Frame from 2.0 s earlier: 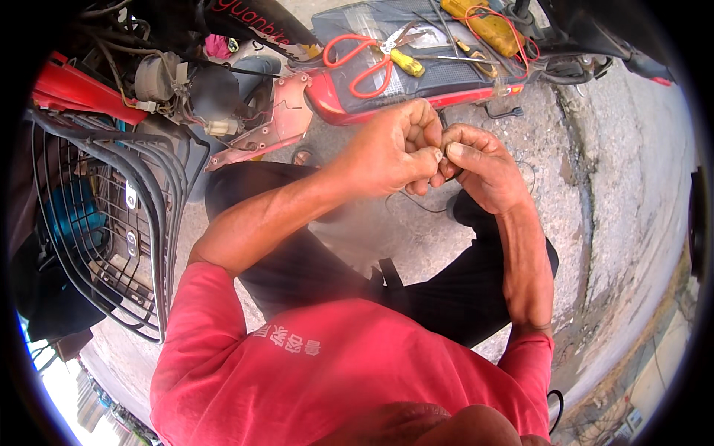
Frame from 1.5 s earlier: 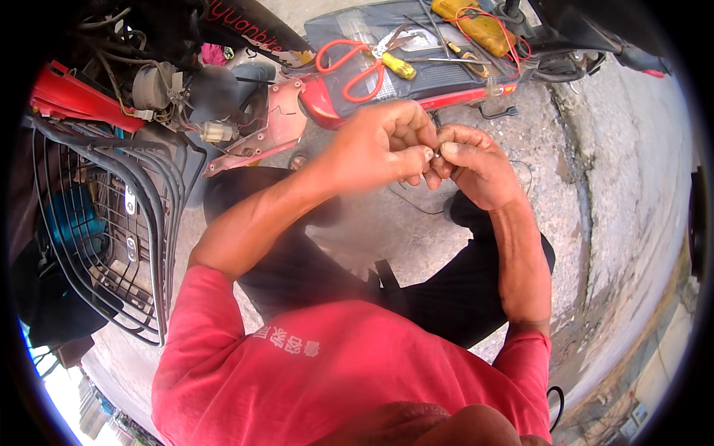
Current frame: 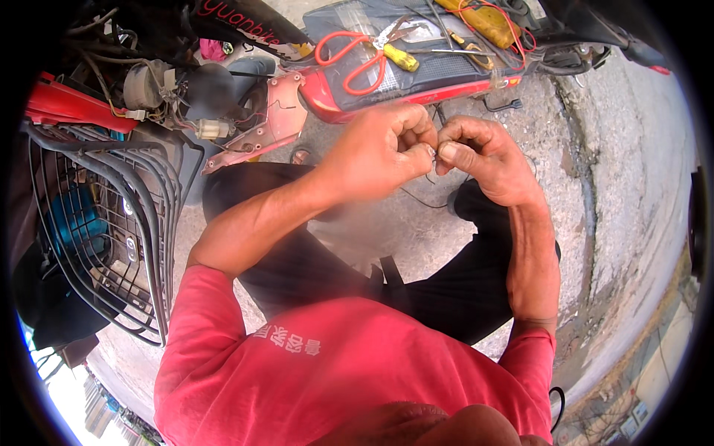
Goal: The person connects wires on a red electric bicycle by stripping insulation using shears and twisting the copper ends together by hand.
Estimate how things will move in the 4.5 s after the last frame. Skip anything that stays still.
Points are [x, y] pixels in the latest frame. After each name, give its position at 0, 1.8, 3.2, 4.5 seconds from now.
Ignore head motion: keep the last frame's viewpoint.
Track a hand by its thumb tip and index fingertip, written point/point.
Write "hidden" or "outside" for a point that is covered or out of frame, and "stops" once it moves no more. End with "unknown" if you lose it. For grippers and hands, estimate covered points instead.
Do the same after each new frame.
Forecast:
black electrical cable with thin inner wires: [434, 159] [446, 138] [438, 119] [448, 143]
left hand: [423, 155]/[422, 150] [426, 142]/[431, 139] [421, 144]/[426, 142] [426, 158]/[438, 142]
right hand: [442, 152]/[441, 158] [443, 152]/[443, 157] [443, 153]/[446, 159] [449, 176]/[446, 177]

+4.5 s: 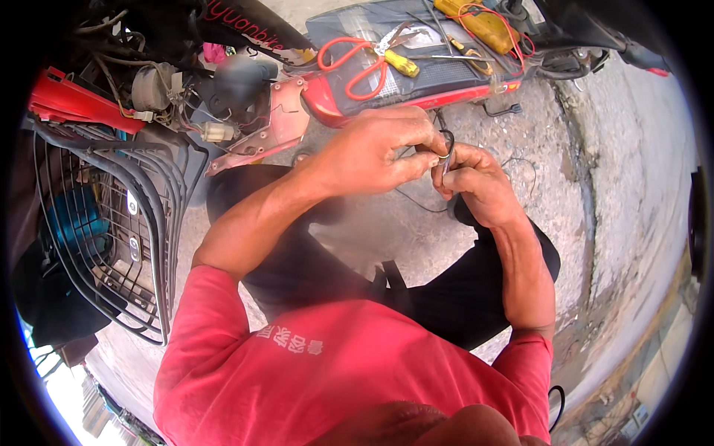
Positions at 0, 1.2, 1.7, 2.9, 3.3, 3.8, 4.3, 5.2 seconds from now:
black electrical cable with thin inner wires: [447, 147] [435, 143] [433, 151] stops
left hand: [426, 162]/[437, 147] [421, 143]/[433, 123] [425, 149]/[426, 135] [421, 144]/[428, 130] [420, 145]/[429, 131] [421, 144]/[430, 131] [424, 143]/[423, 127] [425, 147]/[424, 132]
right hand: [448, 180]/[445, 181] [441, 156]/[442, 144] [442, 157]/[441, 145] [438, 156]/[440, 146] [438, 156]/[441, 146] [439, 152]/[443, 144] [441, 152]/[443, 144] [442, 147]/[443, 142]

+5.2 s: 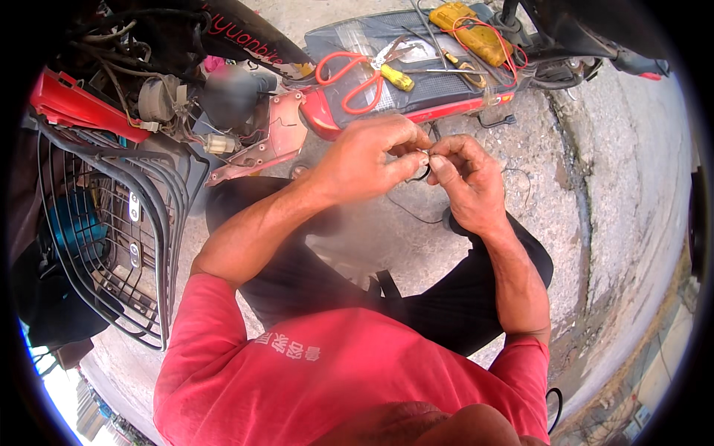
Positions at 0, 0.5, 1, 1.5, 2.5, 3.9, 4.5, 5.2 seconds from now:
black electrical cable with thin inner wires: [426, 165] [438, 167] [422, 154] [421, 152] [425, 145] [423, 157] [437, 154] [433, 142]
left hand: [418, 160]/[417, 146] [421, 170]/[423, 162] [411, 146]/[416, 137] [410, 139]/[416, 140] [412, 155]/[412, 133] [410, 158]/[402, 155] [426, 190]/[414, 192] [423, 167]/[415, 186]
right hand: [435, 160]/[435, 155] [460, 134]/[455, 138] [428, 159]/[421, 149] [428, 160]/[425, 155] [431, 154]/[434, 146] [424, 160]/[426, 152] [447, 127]/[451, 127] [448, 108]/[441, 110]

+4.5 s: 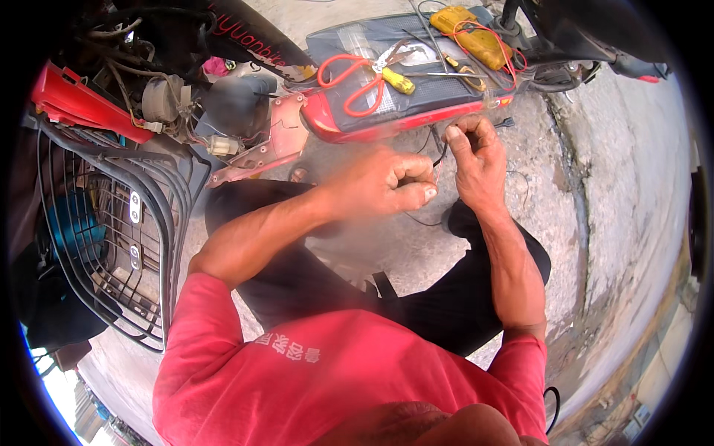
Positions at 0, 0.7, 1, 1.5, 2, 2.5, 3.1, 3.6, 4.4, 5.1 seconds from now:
black electrical cable with thin inner wires: [440, 157] [435, 146] [418, 135] [425, 142] [428, 148] [436, 143] [418, 133] [435, 128] [456, 128] [457, 130]
red-handled shears: [365, 75] [365, 75] [365, 75] [365, 75] [365, 75] [365, 75] [365, 75] [365, 75] [373, 58] [414, 154]
left hand: [429, 193]/[416, 194] [427, 170]/[419, 189] [405, 128]/[404, 152] [416, 138]/[418, 157] [406, 138]/[402, 130] [417, 159]/[407, 153] [399, 124]/[396, 123] [375, 90]/[370, 72] [375, 80]/[360, 52] [395, 193]/[419, 145]
right hand: [449, 130]/[453, 130] [449, 111]/[443, 113] [435, 123]/[426, 115] [418, 144]/[415, 130] [425, 133]/[417, 134] [437, 124]/[429, 126] [430, 131]/[422, 126] [430, 130]/[429, 124] [448, 123]/[449, 117] [450, 123]/[455, 118]

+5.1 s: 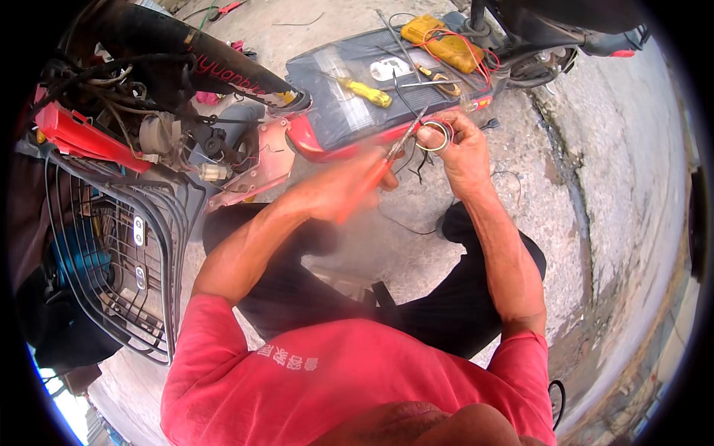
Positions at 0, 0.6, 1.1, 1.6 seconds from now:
red-handled shears: [383, 164] [384, 164] [381, 160] [372, 132]
left hand: [375, 203]/[395, 155] [380, 205]/[382, 185] [382, 193]/[395, 159] [393, 165]/[386, 120]

